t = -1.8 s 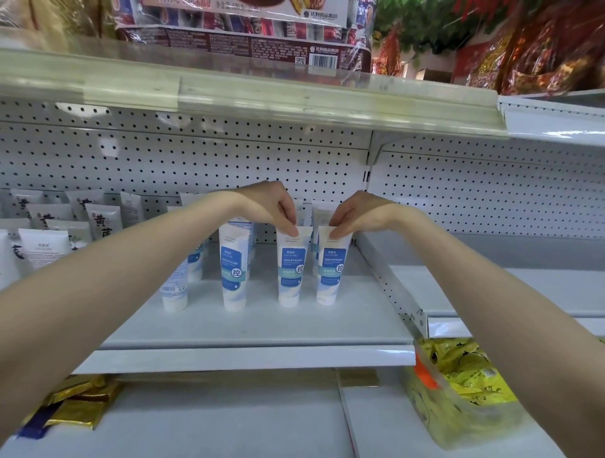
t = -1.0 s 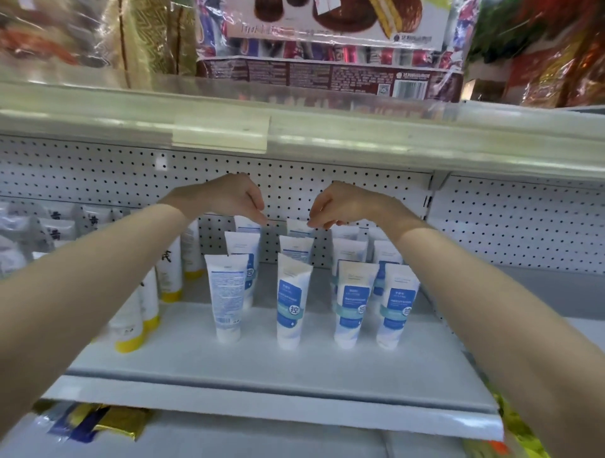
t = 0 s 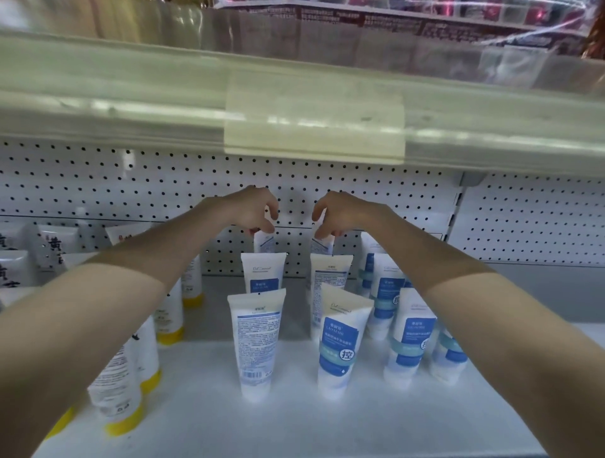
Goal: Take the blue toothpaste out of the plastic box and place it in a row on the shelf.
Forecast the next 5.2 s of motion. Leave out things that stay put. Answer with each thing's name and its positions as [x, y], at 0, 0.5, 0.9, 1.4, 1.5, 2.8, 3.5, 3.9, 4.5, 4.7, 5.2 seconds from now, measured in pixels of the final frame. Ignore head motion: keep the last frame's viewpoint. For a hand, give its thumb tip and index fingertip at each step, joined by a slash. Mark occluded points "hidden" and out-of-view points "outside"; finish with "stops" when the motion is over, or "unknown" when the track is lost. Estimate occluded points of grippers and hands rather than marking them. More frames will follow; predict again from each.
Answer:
white and blue tube: [264, 242] [266, 246] [264, 244] [269, 245] [269, 244] [277, 246] stops
white and blue tube: [322, 244] [320, 244] [322, 246] [319, 247] [320, 247] [329, 262] stops
white and blue tube: [264, 279] [264, 279] [264, 279] [264, 279] [264, 279] [264, 279] [264, 265] [264, 267] [267, 267] stops
white and blue tube: [329, 278] [329, 278] [329, 278] [329, 278] [329, 278] [329, 278] [331, 273] [317, 291] [322, 284] stops
left hand: [275, 229]/[275, 222] [277, 240]/[265, 240] [274, 238]/[267, 236] [274, 243]/[270, 241] [276, 243]/[271, 241] [289, 230]/[285, 229] [280, 262]/[280, 256] [274, 273]/[274, 267] [272, 270]/[273, 265] stops
right hand: [316, 236]/[314, 220] [322, 228]/[324, 233] [321, 242]/[321, 233] [322, 249]/[322, 242] [322, 247]/[322, 241] [324, 226]/[326, 224] [327, 257]/[314, 243] [333, 270]/[325, 262] [325, 266]/[323, 252] stops

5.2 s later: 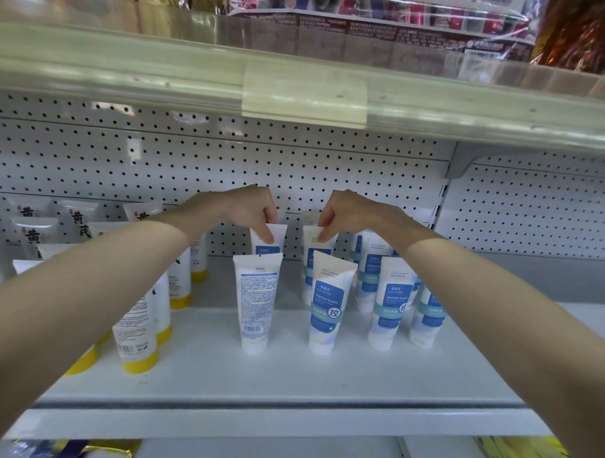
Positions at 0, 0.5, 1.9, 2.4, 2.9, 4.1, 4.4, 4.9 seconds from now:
white and blue tube: [256, 302] [256, 302] [256, 302] [256, 302] [257, 303] [266, 313] [263, 302] [265, 297]
left hand: [273, 241]/[273, 237] [273, 240]/[273, 236] [271, 236]/[273, 232] [283, 227]/[279, 216] [276, 261]/[269, 253] [271, 278]/[263, 271] [268, 274]/[259, 270] [269, 268]/[263, 263]
right hand: [319, 239]/[317, 229] [319, 239]/[318, 232] [320, 238]/[313, 231] [326, 227]/[324, 217] [332, 272]/[326, 256] [327, 283]/[321, 262] [327, 281]/[323, 261] [323, 275]/[316, 256]

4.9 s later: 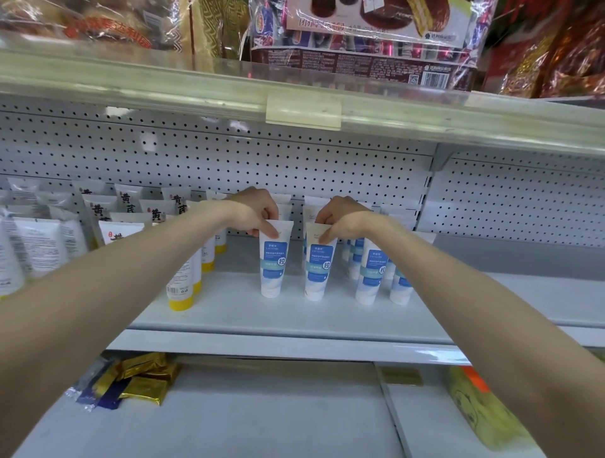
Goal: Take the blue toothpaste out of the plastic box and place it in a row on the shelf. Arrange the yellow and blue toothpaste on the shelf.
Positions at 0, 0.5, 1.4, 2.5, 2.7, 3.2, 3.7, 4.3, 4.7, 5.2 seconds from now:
white and blue tube: [320, 261] [318, 261] [315, 262] [317, 262] [317, 262] [317, 261] [307, 275] stops
left hand: [278, 234]/[273, 230] [276, 232]/[272, 229] [273, 231]/[270, 229] [275, 233]/[272, 229] [274, 234]/[273, 230] [274, 235]/[273, 219] [261, 229]/[255, 198] [163, 231]/[161, 197] [107, 216]/[115, 188] [135, 182]/[143, 169]
right hand: [319, 240]/[315, 227] [319, 239]/[314, 227] [316, 239]/[311, 229] [318, 240]/[312, 228] [318, 241]/[313, 229] [318, 237]/[316, 224] [315, 222]/[313, 204] [231, 226]/[234, 208] [176, 213]/[188, 201] [181, 189]/[194, 187]

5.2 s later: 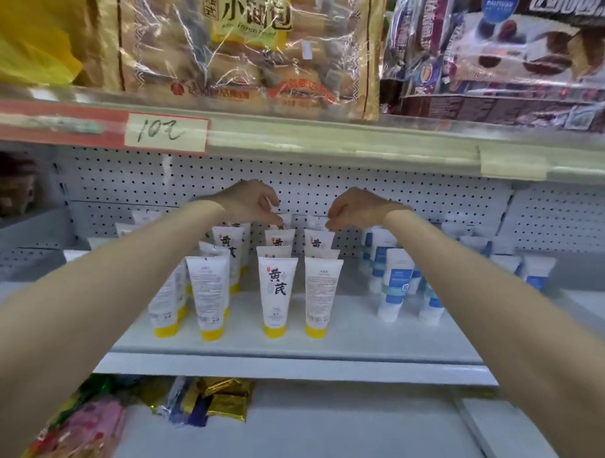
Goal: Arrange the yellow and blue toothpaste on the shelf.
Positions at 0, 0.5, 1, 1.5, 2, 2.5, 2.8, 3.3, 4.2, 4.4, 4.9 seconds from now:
left hand: [287, 219]/[281, 204] [288, 216]/[282, 203] [284, 222]/[284, 212] [278, 222]/[285, 214] [281, 226]/[282, 218] [282, 224]/[284, 216] [282, 223]/[284, 214] [281, 223]/[284, 216] [286, 214]/[283, 204] [290, 217]/[286, 214] [284, 244]/[282, 239]
right hand: [323, 224]/[326, 219] [319, 219]/[321, 212] [318, 220]/[314, 213] [310, 218]/[316, 219] [317, 228]/[318, 223] [317, 227]/[316, 220] [317, 225]/[316, 218] [316, 225]/[316, 217] [317, 220]/[318, 209] [314, 217]/[317, 212] [310, 238]/[312, 230]

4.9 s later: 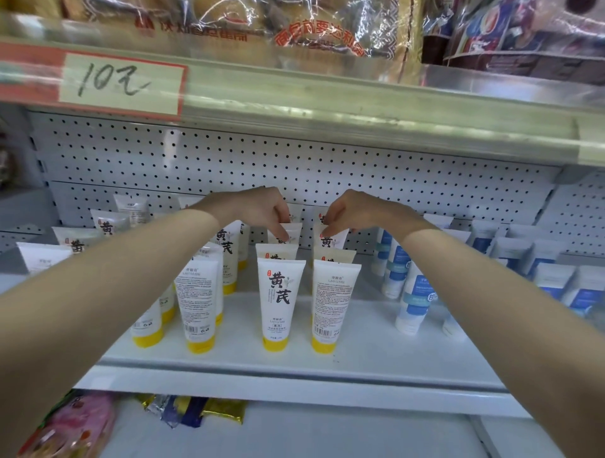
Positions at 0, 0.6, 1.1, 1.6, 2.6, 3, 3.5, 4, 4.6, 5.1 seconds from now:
left hand: [289, 240]/[286, 234] [285, 238]/[283, 232] [288, 232]/[290, 224] [287, 231]/[291, 223] [289, 230]/[292, 222] [289, 231]/[292, 223] [293, 224]/[292, 208] [304, 223]/[298, 216] [284, 258]/[278, 251] [285, 250]/[282, 247]
right hand: [319, 235]/[321, 224] [326, 241]/[327, 232] [327, 237]/[323, 222] [325, 235]/[322, 221] [326, 235]/[322, 221] [326, 234]/[322, 220] [328, 231]/[325, 216] [330, 224]/[333, 217] [325, 257]/[324, 246] [329, 256]/[333, 250]

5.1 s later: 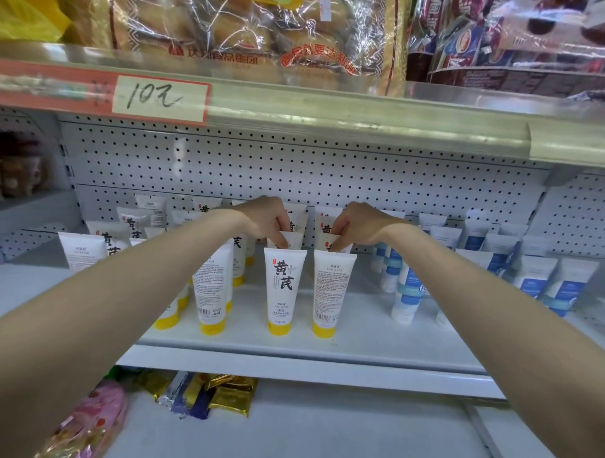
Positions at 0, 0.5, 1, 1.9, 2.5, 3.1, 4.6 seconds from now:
left hand: [289, 243]/[286, 241] [291, 235]/[292, 236] [293, 235]/[293, 235] [292, 235]/[294, 236] [292, 235]/[294, 235] [298, 222]/[296, 214] [300, 256]/[296, 249]
right hand: [329, 249]/[332, 244] [329, 238]/[324, 233] [328, 238]/[323, 233] [328, 237]/[323, 232] [328, 238]/[323, 234] [329, 223]/[331, 218] [324, 256]/[341, 261]

